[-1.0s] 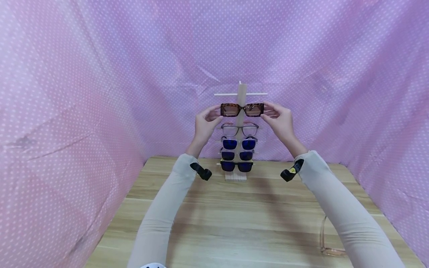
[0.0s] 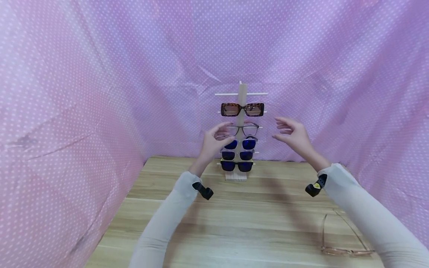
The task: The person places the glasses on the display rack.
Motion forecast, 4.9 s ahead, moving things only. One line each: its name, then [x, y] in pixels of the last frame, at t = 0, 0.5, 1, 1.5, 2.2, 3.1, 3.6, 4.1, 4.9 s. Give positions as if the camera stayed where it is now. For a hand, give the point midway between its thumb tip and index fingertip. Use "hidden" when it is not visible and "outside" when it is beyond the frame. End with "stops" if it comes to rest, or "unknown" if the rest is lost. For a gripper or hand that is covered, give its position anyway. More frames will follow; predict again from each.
clear peach-framed glasses: [346, 249] [346, 249] [346, 249] [346, 249] [346, 249] [341, 242] [335, 241] [324, 234] [308, 206]
left hand: [231, 130] [253, 152] [278, 181] [301, 210] [316, 233] [326, 249] [321, 246] [311, 238] [293, 206]
right hand: [274, 127] [293, 151] [308, 178] [321, 198] [338, 210] [344, 220] [340, 221] [339, 224] [329, 205]

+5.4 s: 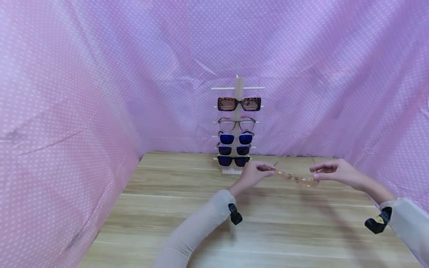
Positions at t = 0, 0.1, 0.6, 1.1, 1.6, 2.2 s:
clear peach-framed glasses: [296, 177] [294, 174] [294, 157] [297, 135] [292, 119] [275, 104]
left hand: [275, 172] [274, 168] [273, 150] [275, 128] [268, 110] [248, 98]
right hand: [315, 174] [315, 172] [314, 154] [321, 132] [317, 115] [300, 97]

